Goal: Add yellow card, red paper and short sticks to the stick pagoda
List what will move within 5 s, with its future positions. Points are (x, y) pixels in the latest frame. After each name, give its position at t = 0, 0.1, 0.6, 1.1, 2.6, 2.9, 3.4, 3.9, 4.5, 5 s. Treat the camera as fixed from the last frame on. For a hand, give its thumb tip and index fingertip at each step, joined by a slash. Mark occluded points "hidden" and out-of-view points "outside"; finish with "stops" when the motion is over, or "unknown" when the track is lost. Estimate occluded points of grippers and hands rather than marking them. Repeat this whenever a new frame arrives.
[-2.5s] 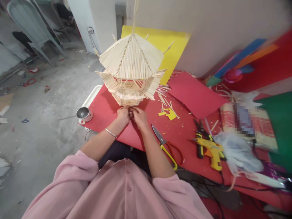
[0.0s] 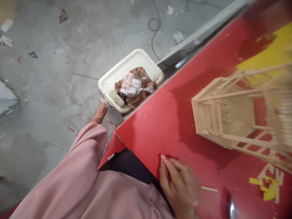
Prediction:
scissors with yellow and red handles: (232, 210) (232, 210) (232, 210) (232, 210) outside outside outside outside outside outside
short wooden stick: (209, 189) (209, 189) (209, 189) (209, 189) outside outside outside outside outside (259, 214)
left hand: (107, 107)/(108, 107) (107, 108)/(109, 108) (108, 109)/(110, 110) (177, 174)/(177, 170) outside outside outside outside outside (265, 202)/(254, 209)
right hand: (164, 162)/(162, 156) (164, 160)/(162, 152) (163, 160)/(160, 152) outside/(225, 211) outside outside/(228, 218) outside/(236, 218) outside outside outside

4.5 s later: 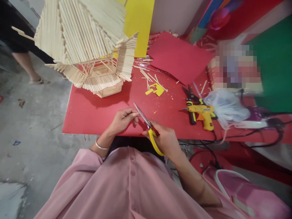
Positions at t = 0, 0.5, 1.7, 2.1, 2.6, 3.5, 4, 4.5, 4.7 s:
scissors with yellow and red handles: (149, 125) (149, 121) (145, 120) (145, 119) (144, 121) stops
short wooden stick: (136, 113) (129, 108) (131, 109) (131, 110) (129, 109) (127, 113) stops
left hand: (139, 113)/(136, 119) (124, 102)/(124, 108) (127, 106)/(127, 110) (129, 105)/(127, 110) (128, 107)/(127, 112) (130, 110)/(127, 109) (132, 113)/(129, 110) (133, 112)/(128, 113) (133, 113)/(128, 113)
right hand: (145, 129)/(146, 122) (144, 126)/(148, 115) (142, 125)/(145, 115) (143, 124)/(147, 113) stops

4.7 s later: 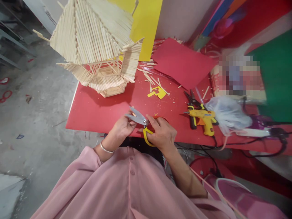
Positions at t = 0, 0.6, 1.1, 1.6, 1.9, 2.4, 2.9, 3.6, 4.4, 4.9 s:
scissors with yellow and red handles: (145, 122) (150, 121) (160, 117) stops
short wooden stick: (131, 114) (134, 113) (125, 104) (120, 102) (121, 103) (127, 101) (129, 105) (129, 108) (124, 105) (128, 105)
short wooden stick: hidden hidden hidden hidden hidden hidden (132, 103) (132, 107) (127, 106) (130, 104)
left hand: (134, 114)/(130, 113) (132, 109)/(131, 113) (120, 103)/(119, 103) (118, 101)/(116, 101) (121, 104)/(121, 104) (129, 103)/(128, 104) (130, 107)/(132, 107) (130, 108)/(131, 111) (130, 105)/(128, 108) (127, 105)/(124, 100)
right hand: (144, 125)/(147, 115) (148, 124)/(152, 116) (163, 123)/(167, 116) (122, 97)/(123, 100) (126, 97)/(125, 101) (149, 87)/(151, 86) (131, 104)/(131, 104) (129, 107)/(129, 107) (128, 110)/(129, 103) (133, 108)/(132, 106)

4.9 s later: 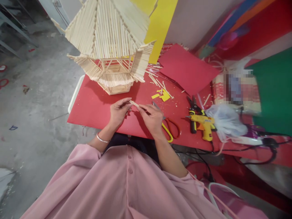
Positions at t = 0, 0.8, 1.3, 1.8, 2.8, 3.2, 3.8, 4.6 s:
short wooden stick: (134, 104) (142, 92) (146, 93) (150, 95) (140, 108) (140, 110) (139, 110) (146, 108)
short wooden stick: (136, 103) (160, 87) hidden hidden hidden hidden hidden hidden
long wooden stick: hidden hidden hidden (161, 85) (144, 103) (143, 105) (143, 103) (147, 99)
left hand: (133, 104)/(130, 99) (143, 85)/(139, 90) (146, 86)/(142, 90) (154, 93)/(151, 96) (140, 111)/(142, 110) (139, 112)/(141, 113) (139, 112)/(140, 112) (149, 110)/(146, 112)
right hand: (139, 107)/(137, 105) (157, 85)/(156, 86) (161, 86)/(159, 83) (162, 75)/(163, 76) (142, 103)/(144, 102) (142, 105)/(143, 103) (167, 133)/(170, 122) (206, 132)/(209, 127)

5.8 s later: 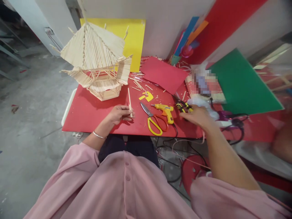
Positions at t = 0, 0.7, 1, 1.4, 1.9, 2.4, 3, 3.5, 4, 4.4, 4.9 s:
scissors with yellow and red handles: (151, 116) (151, 116) (151, 116) (151, 116) (151, 116) (151, 116) (150, 115) (153, 116) (136, 124) (134, 125) (129, 125)
black and yellow snips: (182, 105) (161, 116) (156, 118) (146, 123) (142, 121) (140, 126) (132, 114) stops
short wooden stick: (131, 112) (129, 109) (129, 111) (130, 111) (124, 112) (128, 115) (122, 113) (124, 113) hidden hidden hidden
long wooden stick: (130, 100) (130, 99) (131, 104) (133, 105) (119, 101) (121, 109) (112, 109) (117, 111) (119, 114) (118, 115) (112, 116)
left hand: (134, 112)/(132, 112) (130, 110)/(131, 111) (128, 113)/(130, 114) (129, 114)/(130, 114) (126, 111)/(125, 112) (128, 114)/(127, 115) (121, 110)/(119, 114) (123, 111)/(122, 114) (125, 116)/(123, 116) (123, 117)/(120, 119) (118, 118)/(115, 119)
right hand: (181, 113)/(186, 109) (164, 139)/(147, 126) (159, 144)/(145, 127) (143, 139)/(150, 121) (136, 134)/(142, 117) (141, 139)/(148, 121) (148, 120)/(150, 114) (151, 122)/(157, 111) (136, 130)/(138, 117) (134, 131)/(136, 118) (129, 131)/(131, 118)

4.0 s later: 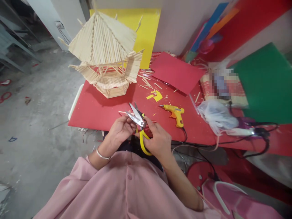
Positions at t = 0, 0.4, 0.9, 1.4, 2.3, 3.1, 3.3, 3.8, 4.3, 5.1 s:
scissors with yellow and red handles: (142, 124) (140, 125) (135, 125) (134, 126) (163, 117) (163, 123) (161, 122) stops
black and yellow snips: (140, 113) (140, 113) (140, 113) (140, 113) (140, 113) (140, 113) (137, 114) (152, 118) (146, 123) (135, 120)
short wooden stick: hidden hidden hidden hidden (124, 117) (130, 117) (126, 114) hidden hidden hidden
long wooden stick: (125, 113) (123, 114) (117, 115) (118, 116) (115, 112) (122, 106) (124, 109) (127, 109) (127, 108) (131, 108)
left hand: (131, 116)/(128, 115) (129, 116)/(126, 118) (123, 117)/(120, 118) (123, 118)/(119, 119) (124, 113)/(121, 118) (134, 115)/(131, 117) (128, 116)/(127, 117) (126, 116)/(126, 116) (126, 115)/(126, 117) (123, 116)/(125, 119)
right hand: (141, 131)/(145, 117) (139, 131)/(142, 118) (134, 131)/(137, 118) (134, 132)/(136, 119) (167, 120)/(165, 113) (169, 128)/(171, 118) (138, 130)/(146, 115) (150, 128)/(149, 118) (145, 138)/(153, 122) (136, 134)/(143, 119)

